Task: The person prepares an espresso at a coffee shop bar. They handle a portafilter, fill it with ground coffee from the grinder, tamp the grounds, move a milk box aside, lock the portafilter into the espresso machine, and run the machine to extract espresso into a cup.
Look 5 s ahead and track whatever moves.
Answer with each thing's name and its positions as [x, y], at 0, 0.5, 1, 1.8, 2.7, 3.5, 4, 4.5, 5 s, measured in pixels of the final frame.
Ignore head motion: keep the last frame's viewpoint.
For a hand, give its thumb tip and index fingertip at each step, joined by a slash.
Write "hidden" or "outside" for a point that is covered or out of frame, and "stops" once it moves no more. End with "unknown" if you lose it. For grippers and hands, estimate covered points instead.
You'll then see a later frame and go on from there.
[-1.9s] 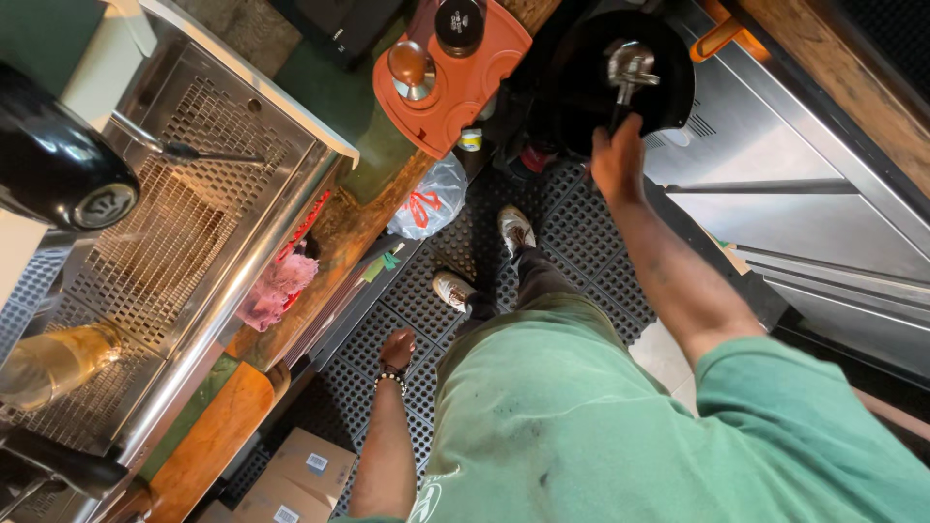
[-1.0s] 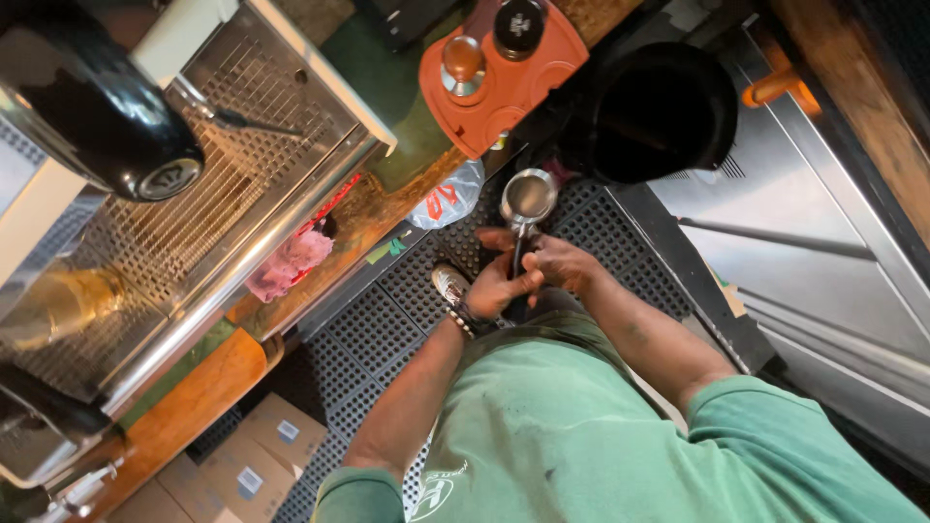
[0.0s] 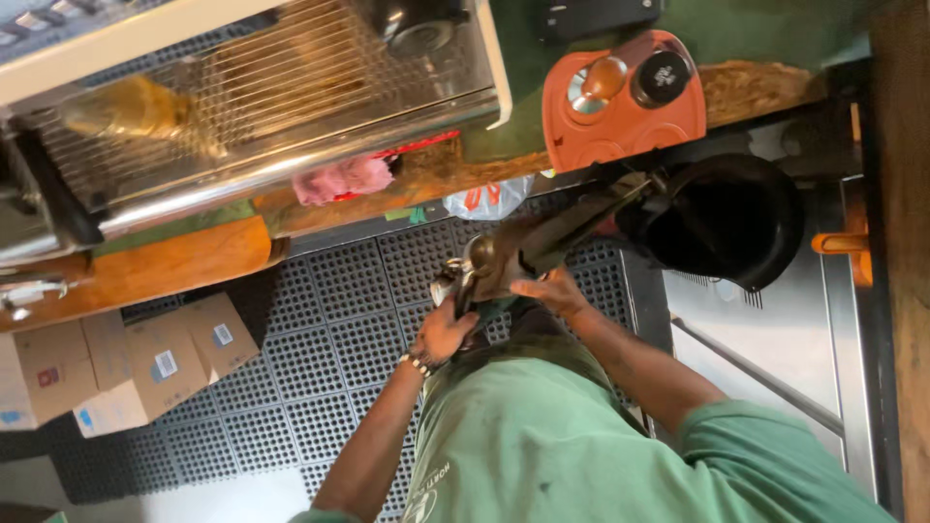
steel portafilter with black handle: [462, 276] [523, 231] [536, 234] [540, 213] [566, 211] [565, 210] [556, 193] [482, 234] [590, 46]
dark green cleaning cloth: [530, 244] [548, 256] [574, 220] [581, 205] [601, 217] [597, 216] [595, 230] hidden hidden
left hand: [474, 314]/[465, 292] [501, 276]/[493, 270] [513, 282]/[509, 276] [522, 275]/[503, 257] [530, 277]/[516, 251] [531, 256]/[516, 239] [520, 251]/[513, 232] [485, 282]/[479, 280] [580, 154]/[573, 153]
right hand: [519, 284]/[524, 247] [546, 214]/[534, 223] [546, 256]/[556, 238] [544, 234]/[558, 223] [575, 228]/[574, 209] [593, 215]/[581, 203] [625, 223]/[616, 207] [621, 189]/[620, 189] outside

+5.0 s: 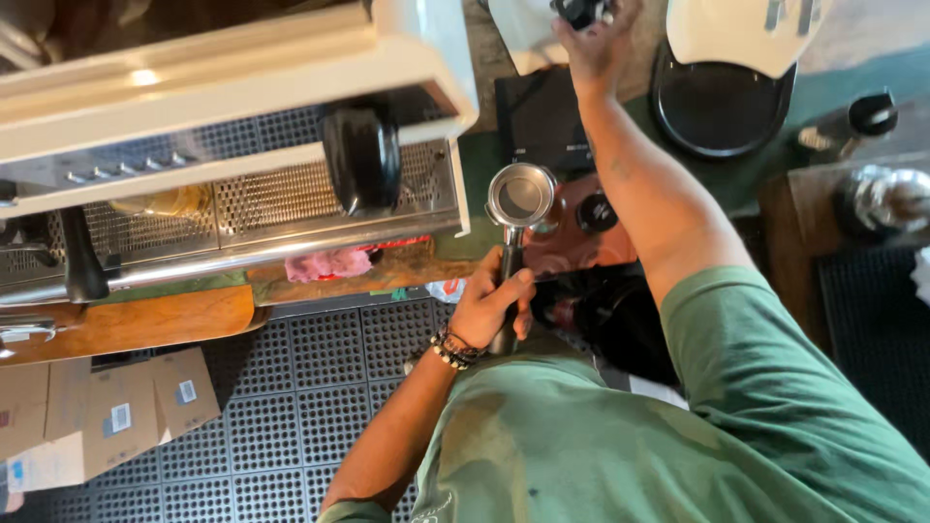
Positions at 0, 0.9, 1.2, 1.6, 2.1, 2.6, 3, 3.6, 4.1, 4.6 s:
steel portafilter with black handle: [520, 203] [584, 15] [582, 7] [580, 10] outside hidden hidden hidden hidden hidden
black dosing funnel ring: [581, 9] [587, 0] outside outside outside hidden hidden hidden hidden hidden
left hand: [525, 272]/[521, 270] [562, 75]/[579, 105] [562, 61]/[582, 86] [565, 49]/[586, 71] [511, 230]/[509, 213] [360, 490]/[364, 489] outside outside outside [93, 503]/[81, 502]
right hand: [549, 4]/outside [564, 46]/outside [559, 34]/outside [602, 72]/[640, 36] [575, 196]/[580, 210] [345, 412]/[351, 399] [317, 396]/[320, 391] [144, 412]/[153, 407] [215, 435]/[226, 431] [219, 460]/[230, 456]

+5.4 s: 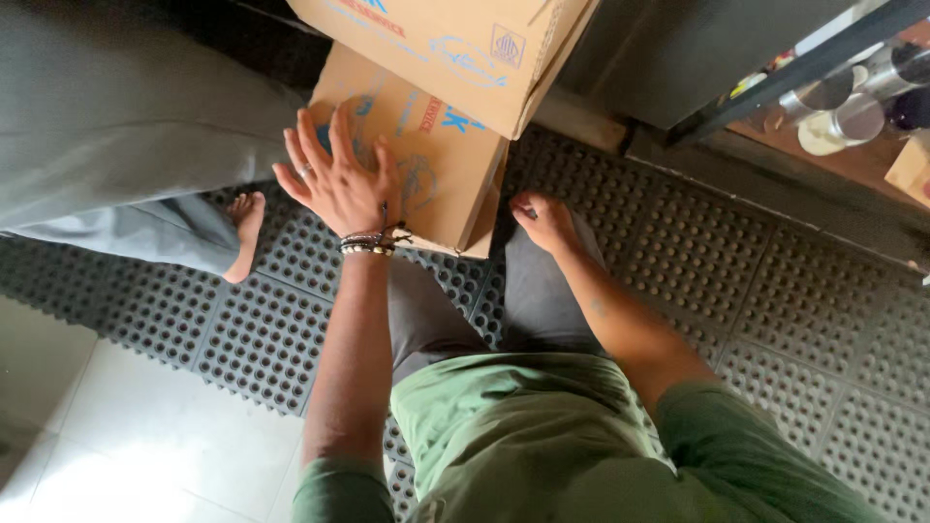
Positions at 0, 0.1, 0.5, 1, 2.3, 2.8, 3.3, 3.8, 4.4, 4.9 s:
left hand: [380, 143]/[338, 107] [380, 140]/[337, 104] [380, 134]/[337, 101] [378, 133]/[337, 96] outside outside outside outside outside unknown
right hand: [506, 203]/[507, 195] [504, 205]/[506, 198] [511, 214]/[511, 210] [495, 274]/[490, 268] [854, 517]/[822, 506] [886, 520]/[850, 515] outside [853, 517]/[815, 488] [749, 498]/[736, 459] unknown

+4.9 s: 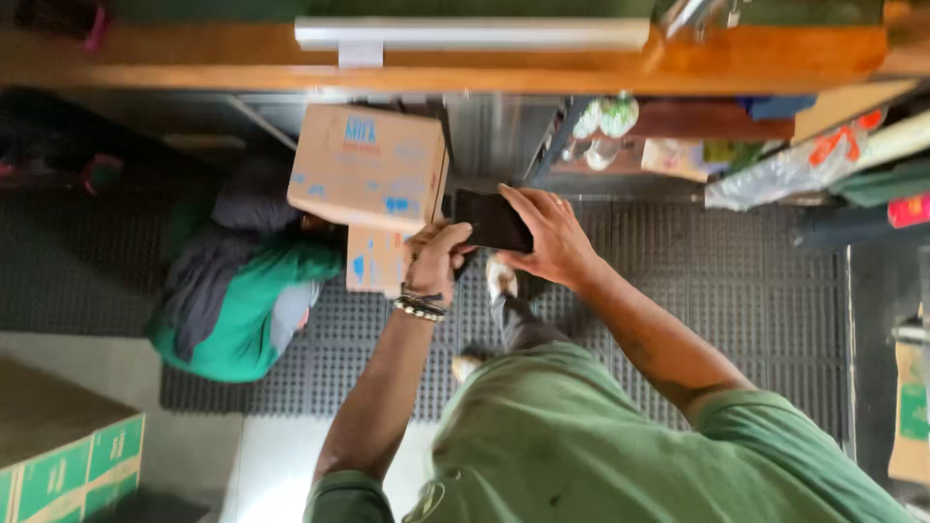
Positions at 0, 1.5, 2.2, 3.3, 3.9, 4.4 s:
black smartphone: [491, 221] [510, 9] [520, 6] stops
white paper order ticket: [360, 54] [360, 54] [360, 54] [360, 54] [369, 63] [634, 208]
left hand: [462, 222]/[462, 222] [407, 315]/[415, 315] [397, 335]/[405, 335] [414, 314]/[415, 311] [375, 76]/[362, 32] [608, 218]/[612, 212]
right hand: [503, 257]/[509, 183] [515, 37]/outside outside [537, 76]/[548, 50] [645, 416]/[640, 417] [705, 301]/[707, 283]

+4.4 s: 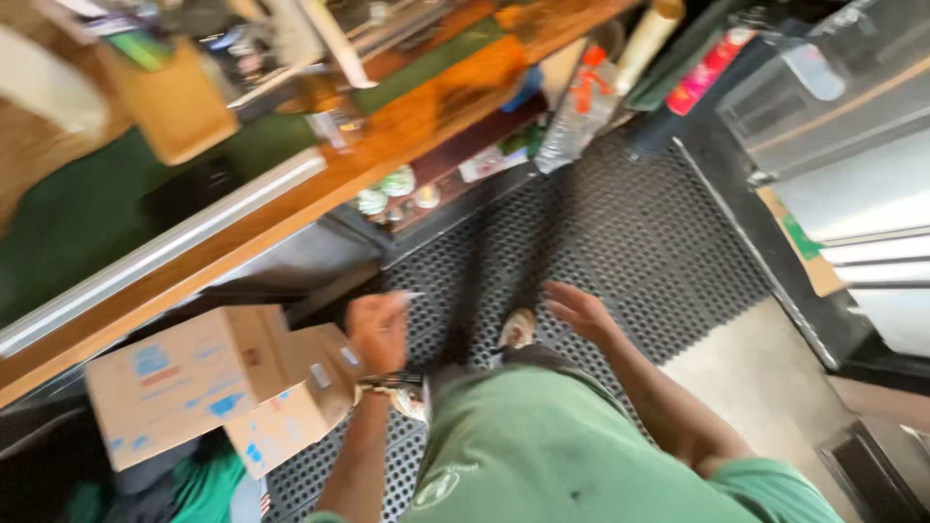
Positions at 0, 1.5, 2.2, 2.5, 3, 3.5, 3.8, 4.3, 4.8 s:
white paper order ticket: [405, 296] outside outside outside hidden hidden hidden hidden hidden
left hand: [402, 306]/[401, 300] [709, 48]/[704, 53] outside outside outside outside/[752, 4] outside/[751, 6] [742, 19]/[732, 22] [748, 3]/[736, 14]
right hand: [544, 304]/[540, 284] outside outside outside outside outside outside outside outside

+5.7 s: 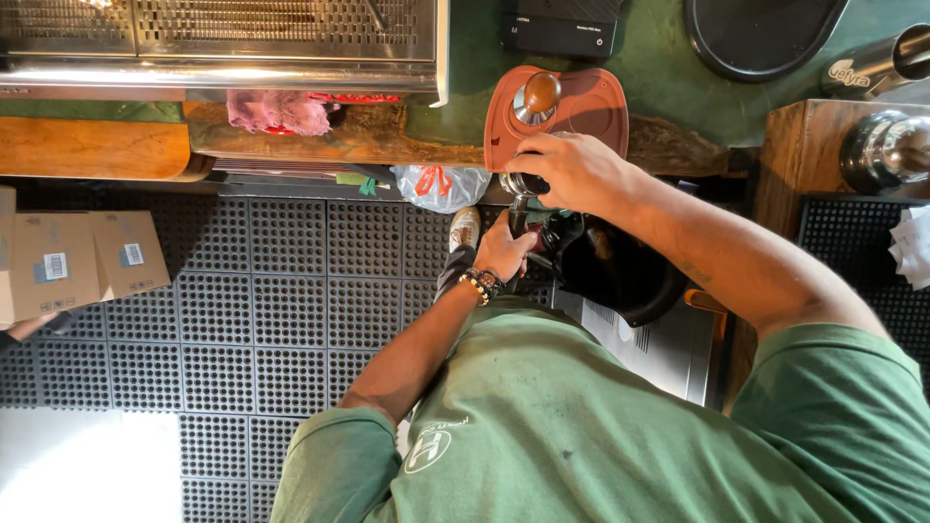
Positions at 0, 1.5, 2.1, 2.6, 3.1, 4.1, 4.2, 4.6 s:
steel portafilter with black handle: [522, 186] [529, 170] [522, 180] [524, 192] [525, 185] [492, 189] [472, 193] [357, 188]
round black coffee distributor: [529, 177] hidden [597, 103] stops
steel tamper with wooden handle: [536, 97] [528, 107] [531, 168] [531, 173] [534, 166] [524, 106] [518, 107] [483, 111]
left hand: [533, 235]/[524, 219] [536, 229]/[527, 226] [536, 234]/[527, 221] [535, 239]/[523, 222] [530, 238]/[521, 228] [493, 255]/[484, 251] [479, 261]/[470, 258] [376, 262]/[367, 250]
right hand: [546, 200]/[510, 168] [540, 115]/[548, 109] [544, 177]/[547, 171] [532, 183]/[542, 182] [538, 177]/[541, 173] [528, 111]/[529, 77] [519, 126]/[521, 60] [341, 234]/[320, 153]

